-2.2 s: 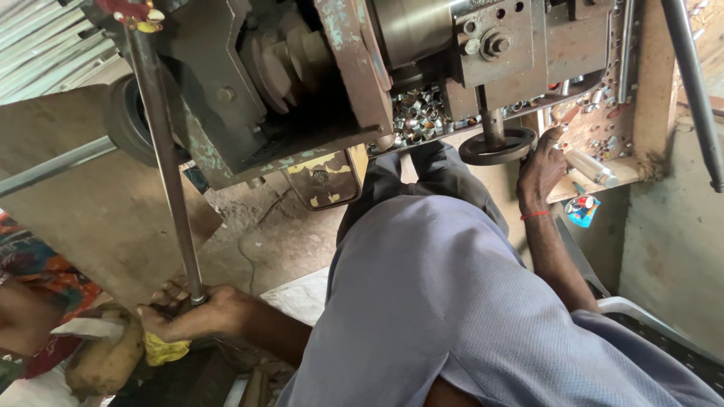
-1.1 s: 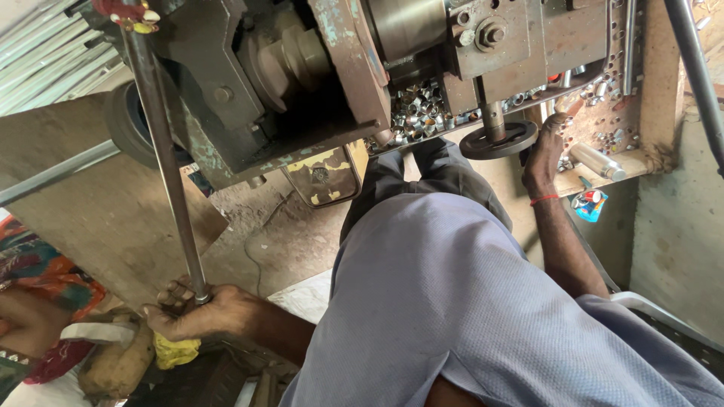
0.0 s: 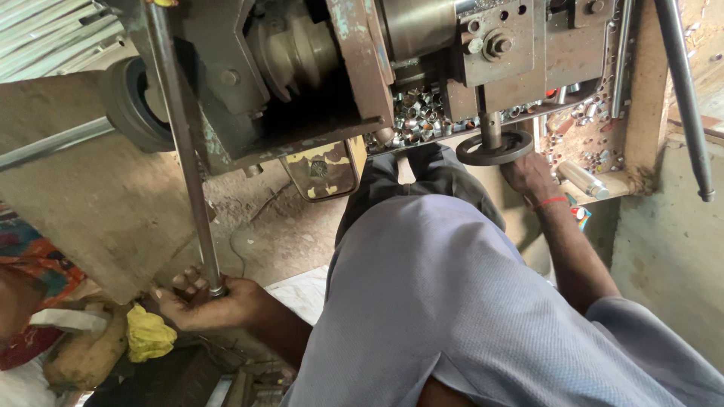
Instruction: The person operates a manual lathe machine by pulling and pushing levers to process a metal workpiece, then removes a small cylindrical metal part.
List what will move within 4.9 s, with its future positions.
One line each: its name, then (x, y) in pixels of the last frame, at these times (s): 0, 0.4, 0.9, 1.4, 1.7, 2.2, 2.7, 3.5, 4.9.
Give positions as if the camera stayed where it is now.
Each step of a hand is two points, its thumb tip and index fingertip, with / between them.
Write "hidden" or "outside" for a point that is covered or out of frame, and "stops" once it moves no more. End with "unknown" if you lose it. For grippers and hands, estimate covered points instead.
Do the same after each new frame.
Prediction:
long steel lathe lever: (187, 153) (163, 146) (170, 152) (170, 147) (170, 148) (172, 149) (173, 143) (175, 145) (187, 144)
dark round lathe handwheel: (494, 148) (492, 149) (491, 150) (494, 148) (494, 147) (495, 148) (496, 145) (497, 145) (507, 140)
left hand: (164, 302)/(161, 286) (118, 306)/(134, 294) (125, 300)/(144, 289) (127, 297)/(147, 287) (126, 297)/(148, 290) (137, 302)/(146, 285) (127, 296)/(142, 281) (130, 293)/(149, 282) (147, 299)/(146, 277)
right hand: (493, 146)/(494, 136) (506, 159)/(500, 150) (553, 135)/(520, 164) (564, 119)/(532, 157) (506, 148)/(487, 170) (478, 172)/(468, 174) (476, 161)/(472, 158) (559, 121)/(532, 162) (482, 159)/(475, 158)

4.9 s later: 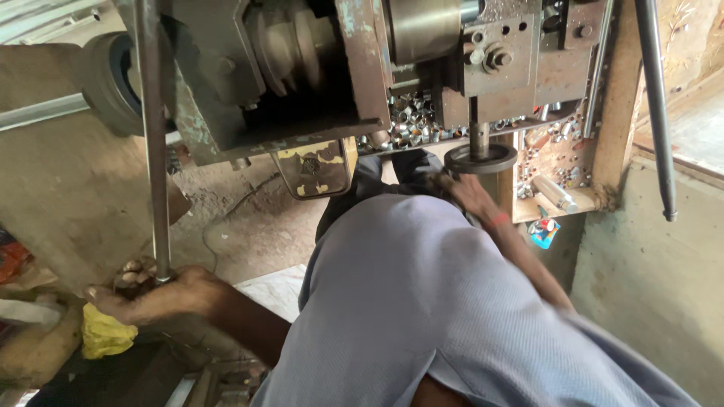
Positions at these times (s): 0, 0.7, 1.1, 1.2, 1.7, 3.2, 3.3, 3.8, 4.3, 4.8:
long steel lathe lever: (155, 140) (172, 139) (169, 134) (176, 135) (174, 126) (180, 131) (178, 131) (179, 129) (176, 140) (162, 138)
dark round lathe handwheel: (481, 158) (487, 158) (494, 153) (494, 154) (501, 148) (506, 153) (506, 154) (493, 151) (491, 156) (486, 157)
left hand: (101, 304)/(100, 279) (121, 296)/(110, 275) (123, 294)/(120, 272) (121, 287)/(130, 271) (131, 289)/(121, 267) (139, 298)/(125, 275) (127, 293)/(133, 275) (134, 286)/(137, 268) (139, 307)/(121, 283) (202, 278)/(112, 288)
right hand: (456, 175)/(450, 173) (547, 142)/(511, 157) (560, 134)/(528, 168) (563, 137)/(529, 170) (517, 152)/(506, 145) (567, 134)/(536, 169) (572, 133)/(540, 168) (467, 157)/(468, 150) (479, 155)/(471, 147) (487, 160)/(480, 160)

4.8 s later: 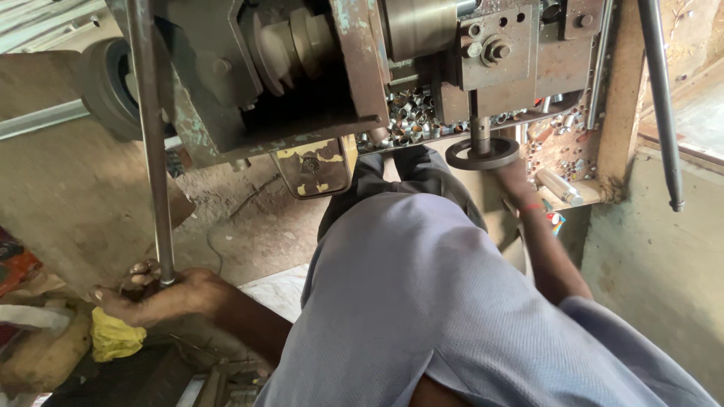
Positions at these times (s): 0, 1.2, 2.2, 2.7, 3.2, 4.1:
left hand: (197, 282)/(108, 293) (97, 305)/(106, 285) (156, 301)/(83, 308) (106, 314)/(95, 289) (102, 308)/(104, 284) (145, 295)/(108, 304)
right hand: (483, 156)/(476, 156) (458, 159)/(456, 158) (480, 159)/(473, 156) (542, 135)/(500, 154) (533, 144)/(504, 176) (471, 160)/(463, 148)

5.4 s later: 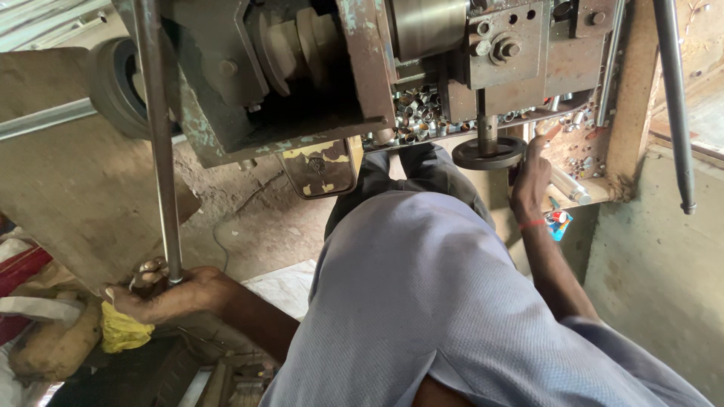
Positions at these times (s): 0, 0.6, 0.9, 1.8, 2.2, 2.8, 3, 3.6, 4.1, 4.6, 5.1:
long steel lathe lever: (162, 141) (161, 144) (171, 147) (159, 143) (158, 143) (154, 143) (148, 149) (158, 138) (134, 149) (139, 145) (120, 153)
dark round lathe handwheel: (489, 153) (491, 153) (491, 152) (487, 153) (488, 154) (484, 154) (483, 158) (461, 149) (463, 157) (456, 156) (456, 159)
left hand: (127, 309)/(111, 284) (123, 302)/(111, 279) (166, 284)/(125, 297) (117, 299)/(119, 280) (113, 298)/(105, 280) (120, 301)/(107, 277) (124, 310)/(103, 289) (116, 289)/(102, 277) (81, 300)/(98, 284) (85, 301)/(90, 279) (138, 295)/(68, 300)
right hand: (541, 136)/(520, 167) (480, 171)/(473, 177) (474, 156)/(471, 149) (546, 134)/(512, 149) (556, 134)/(520, 168) (445, 158)/(453, 157) (492, 165)/(489, 168) (428, 162)/(433, 165) (451, 161)/(443, 168) (516, 143)/(493, 174) (444, 165)/(445, 172)

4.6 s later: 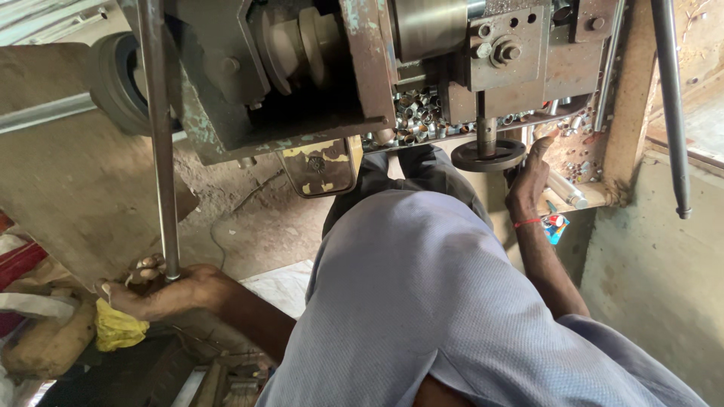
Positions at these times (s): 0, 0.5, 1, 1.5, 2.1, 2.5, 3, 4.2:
long steel lathe lever: (162, 139) (146, 145) (153, 144) (140, 149) (137, 142) (134, 141) (124, 140) (136, 141)
dark round lathe handwheel: (489, 155) (488, 158) (481, 156) (480, 160) (474, 159) stops
left hand: (106, 303)/(109, 279) (164, 296)/(90, 301) (120, 301)/(109, 282) (87, 318)/(73, 297) (78, 302)/(87, 287) (72, 302)/(84, 289) (60, 314)/(75, 300) (126, 286)/(84, 306)
right hand: (556, 141)/(527, 173) (476, 164)/(475, 172) (460, 184)/(453, 187) (466, 173)/(458, 179) (532, 141)/(498, 157) (536, 138)/(503, 163) (451, 166)/(453, 166) (431, 171)/(429, 166)

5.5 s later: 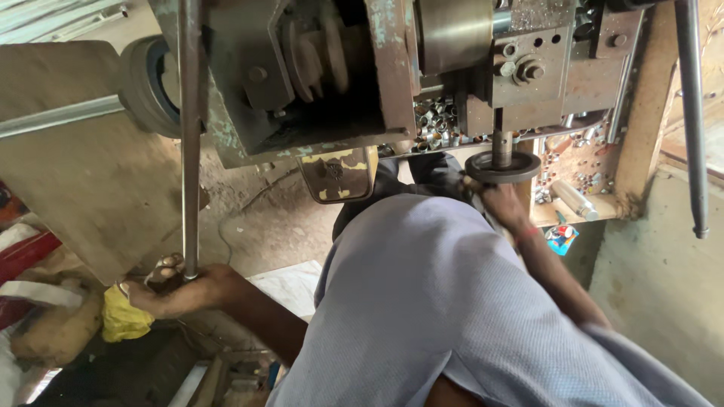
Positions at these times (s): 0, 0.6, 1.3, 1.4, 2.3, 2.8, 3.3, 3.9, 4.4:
left hand: (133, 302)/(123, 279) (162, 272)/(128, 283) (170, 266)/(134, 283) (148, 292)/(121, 282) (158, 283)/(126, 284) (160, 272)/(128, 281) (146, 297)/(127, 276) (179, 261)/(142, 286) (166, 267)/(130, 280)
right hand: (476, 178)/(475, 179) (563, 153)/(534, 186) (469, 171)/(463, 168) (504, 164)/(496, 159) (500, 170)/(492, 166) (563, 150)/(521, 167) (526, 158)/(506, 184) (465, 179)/(469, 176) (493, 176)/(470, 184)

